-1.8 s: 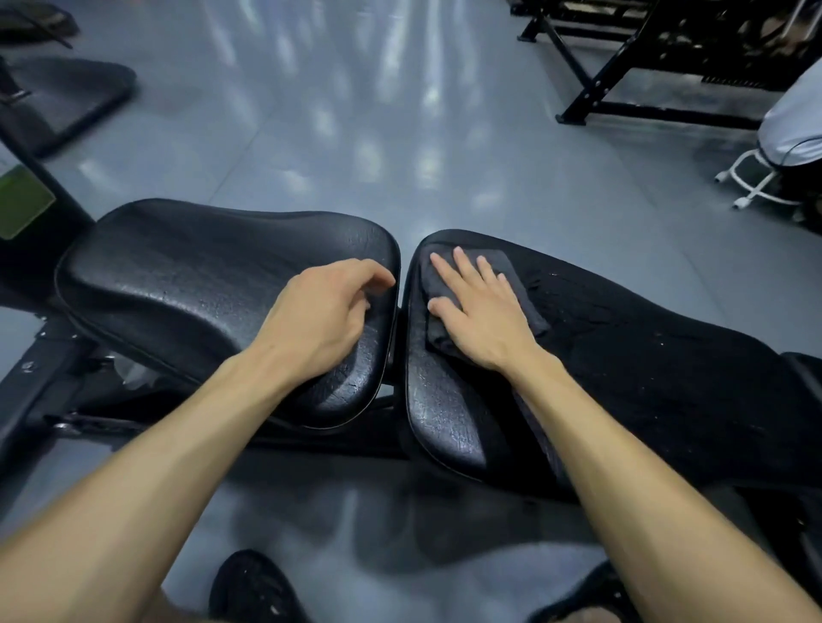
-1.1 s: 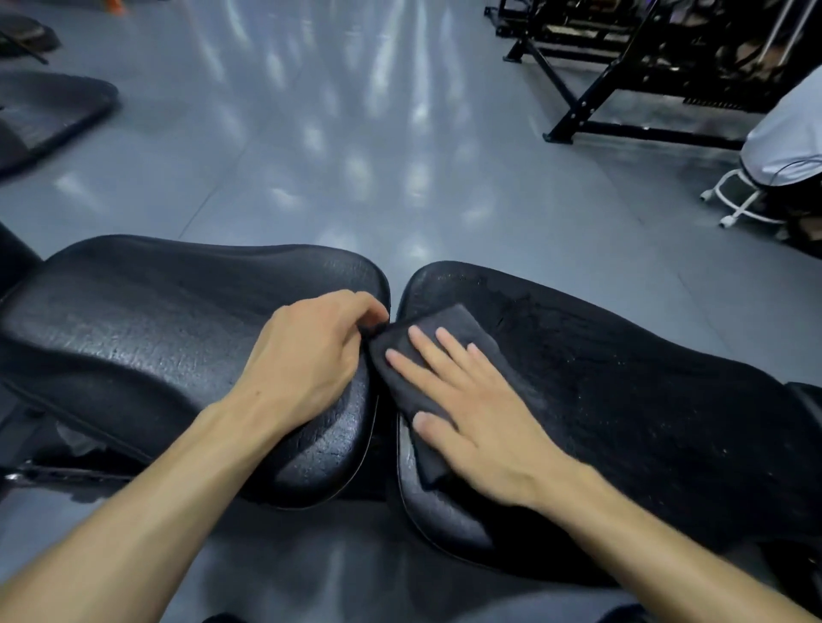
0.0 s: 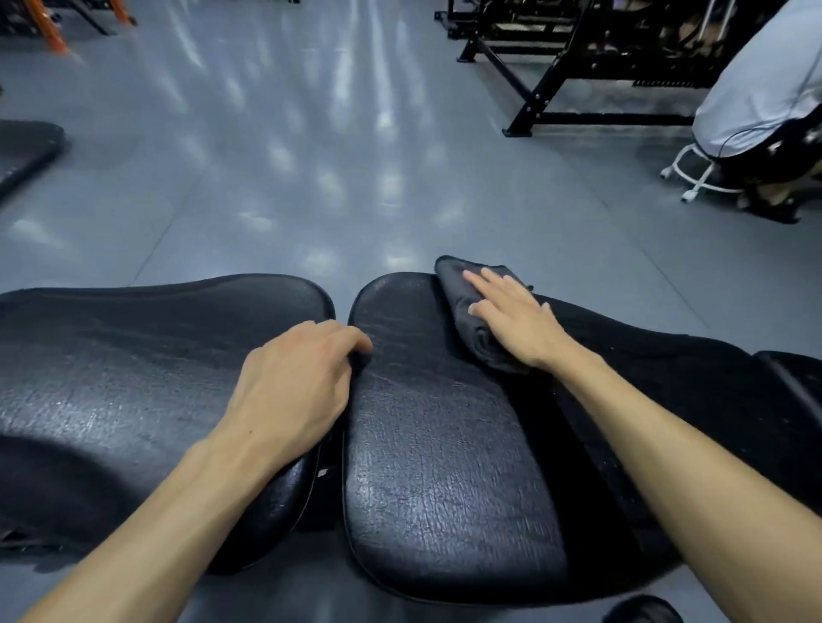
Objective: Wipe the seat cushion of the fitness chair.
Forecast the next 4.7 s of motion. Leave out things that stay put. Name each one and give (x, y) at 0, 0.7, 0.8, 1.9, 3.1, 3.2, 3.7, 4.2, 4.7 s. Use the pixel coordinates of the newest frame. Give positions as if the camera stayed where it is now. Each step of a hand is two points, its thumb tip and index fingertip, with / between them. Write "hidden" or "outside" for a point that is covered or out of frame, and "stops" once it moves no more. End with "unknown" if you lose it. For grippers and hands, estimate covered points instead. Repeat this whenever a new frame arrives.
dark gray cleaning cloth: (485, 308) (369, 290) (431, 285) (647, 476) (727, 510) (672, 522) (643, 492) (604, 428) (581, 388)
left hand: (338, 354)/(369, 347) (342, 346)/(363, 352) (340, 343)/(363, 347) (393, 369)/(400, 345) (411, 386)/(403, 352) (408, 389)/(402, 356) (456, 419)/(427, 371) (447, 413)/(432, 366) (440, 408)/(429, 364)
right hand: (472, 303)/(466, 273) (358, 306)/(340, 279) (422, 285)/(407, 271) (635, 490)/(624, 431) (693, 518)/(664, 461) (647, 560)/(612, 483) (606, 545)/(578, 466) (583, 460)/(546, 401) (565, 409)/(536, 359)

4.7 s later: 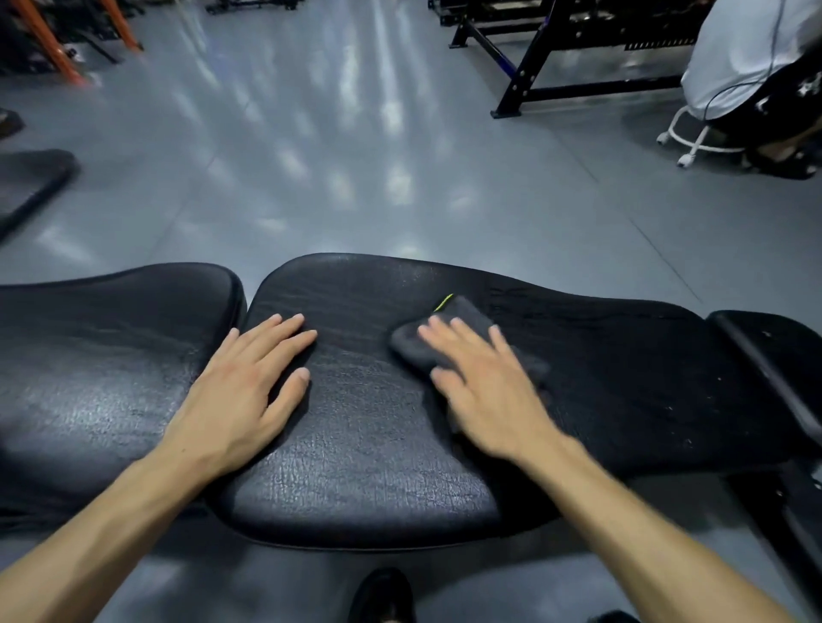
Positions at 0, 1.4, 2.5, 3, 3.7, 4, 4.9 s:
dark gray cleaning cloth: (462, 349) (498, 305) (532, 288) (350, 263) (462, 376) (501, 468) (589, 425)
left hand: (304, 371)/(313, 334) (295, 368)/(300, 326) (290, 365)/(285, 323) (275, 360)/(276, 320) (280, 368)/(280, 338) (359, 396)/(349, 356) (525, 406)/(508, 374)
right hand: (441, 371)/(424, 325) (493, 272)/(480, 274) (511, 286)/(508, 264) (345, 249)/(341, 259) (440, 401)/(407, 360) (492, 554)/(462, 448) (585, 490)/(551, 410)

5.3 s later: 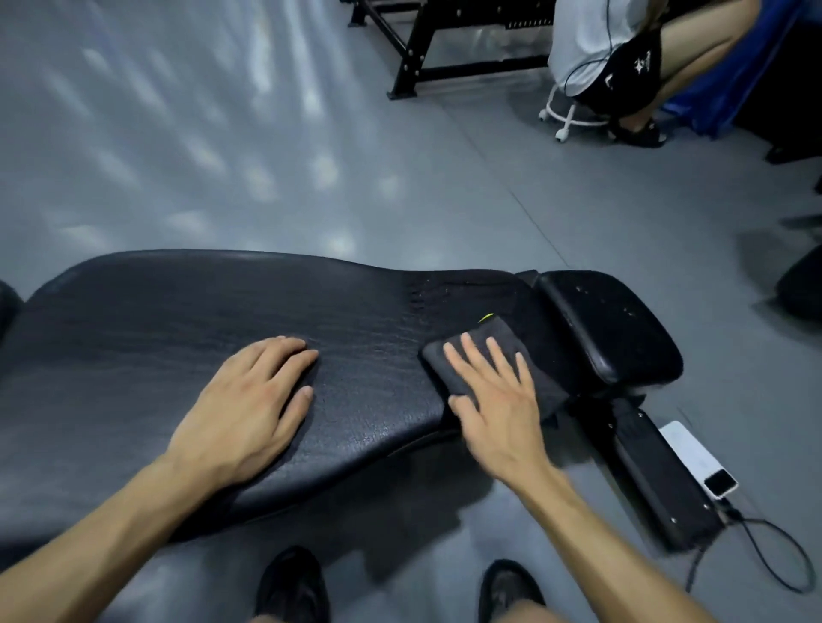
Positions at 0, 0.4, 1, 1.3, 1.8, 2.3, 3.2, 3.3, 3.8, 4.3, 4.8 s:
dark gray cleaning cloth: (491, 370) (511, 368) (453, 368) (427, 318) (377, 307) (300, 279) (413, 375) (438, 381) (518, 380) (531, 340) (491, 322)
left hand: (305, 387)/(305, 357) (301, 386)/(306, 359) (301, 388)/(306, 360) (301, 387)/(308, 358) (301, 386)/(308, 356) (301, 384)/(309, 357) (296, 387)/(309, 365) (297, 388)/(310, 365) (350, 377)/(349, 358) (417, 351)/(418, 335) (416, 351)/(418, 335)
right hand: (457, 400)/(447, 346) (482, 380)/(479, 335) (443, 401)/(421, 353) (394, 336)/(389, 294) (356, 324)/(338, 287) (275, 297)/(251, 272) (398, 410)/(374, 368) (435, 407)/(412, 367) (493, 400)/(488, 351) (507, 346)/(498, 311) (469, 331)/(453, 295)

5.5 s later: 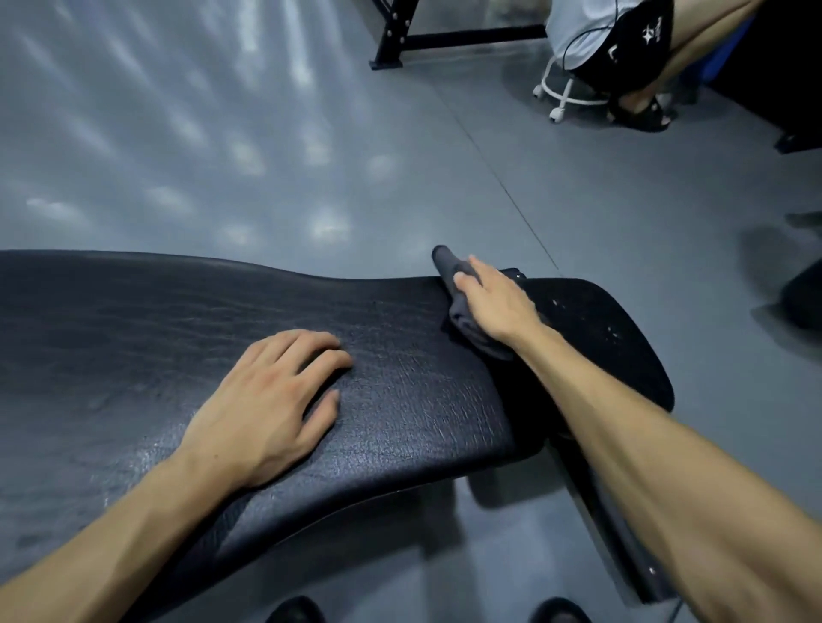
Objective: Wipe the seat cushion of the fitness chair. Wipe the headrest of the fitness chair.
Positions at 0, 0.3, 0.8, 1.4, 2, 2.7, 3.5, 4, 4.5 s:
dark gray cleaning cloth: (470, 306) (439, 343) (457, 376) (517, 412) (530, 447) (516, 393) (629, 414) (619, 392) (629, 392)
left hand: (333, 394)/(344, 367) (333, 394)/(342, 371) (318, 390)/(320, 384) (321, 390)/(320, 383) (320, 393)/(318, 383) (389, 355)/(381, 347) (471, 382)/(472, 369) stops
right hand: (462, 272)/(462, 251) (426, 336)/(406, 302) (445, 381)/(420, 345) (509, 403)/(493, 361) (532, 434)/(538, 378) (509, 360)/(522, 318) (616, 411)/(610, 370) (590, 390)/(588, 348) (627, 373)/(622, 338)

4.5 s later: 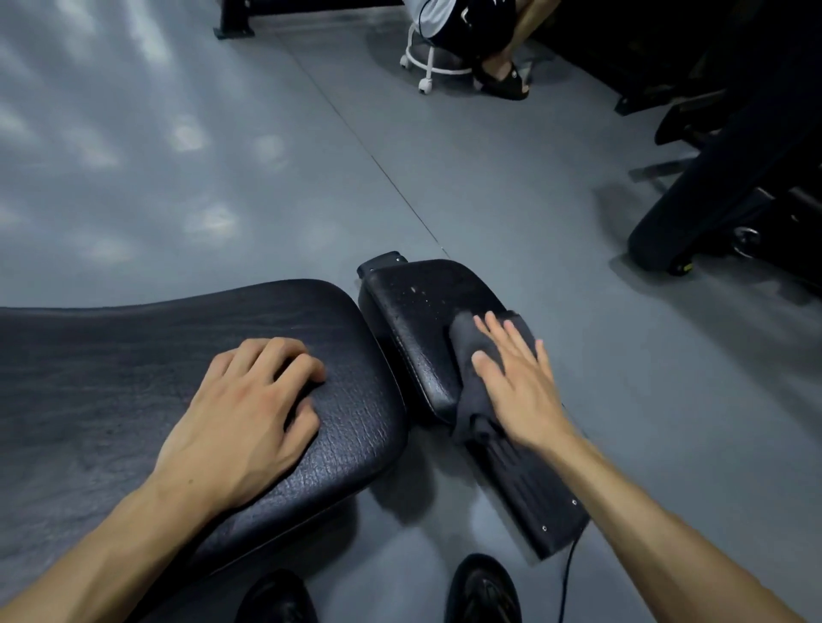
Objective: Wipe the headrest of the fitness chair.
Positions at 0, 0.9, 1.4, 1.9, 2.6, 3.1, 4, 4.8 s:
dark gray cleaning cloth: (488, 372) (463, 342) (434, 301) (412, 322) (480, 311) (475, 326) (497, 345) (511, 375)
right hand: (482, 354)/(478, 317) (449, 312)/(438, 279) (420, 274)/(411, 248) (381, 311)/(363, 284) (492, 276)/(491, 295) (441, 312)/(442, 270) (486, 309)/(482, 283) (510, 348)/(528, 323)

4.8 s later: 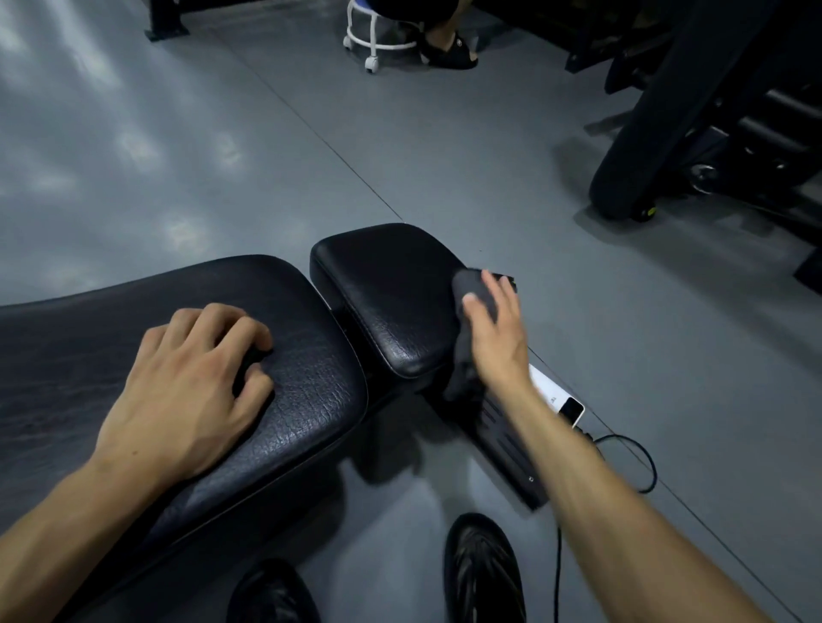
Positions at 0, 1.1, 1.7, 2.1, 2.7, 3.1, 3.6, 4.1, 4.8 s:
dark gray cleaning cloth: (473, 326) (471, 344) (452, 265) (473, 283) (441, 246) (363, 228) (339, 227) (321, 231) (371, 298)
right hand: (466, 297)/(484, 272) (473, 302)/(488, 309) (431, 249)/(432, 256) (445, 252)/(455, 280) (405, 220)/(409, 237) (322, 226)/(336, 237) (307, 226)/(325, 239) (265, 242)/(291, 256) (326, 302)/(342, 280)

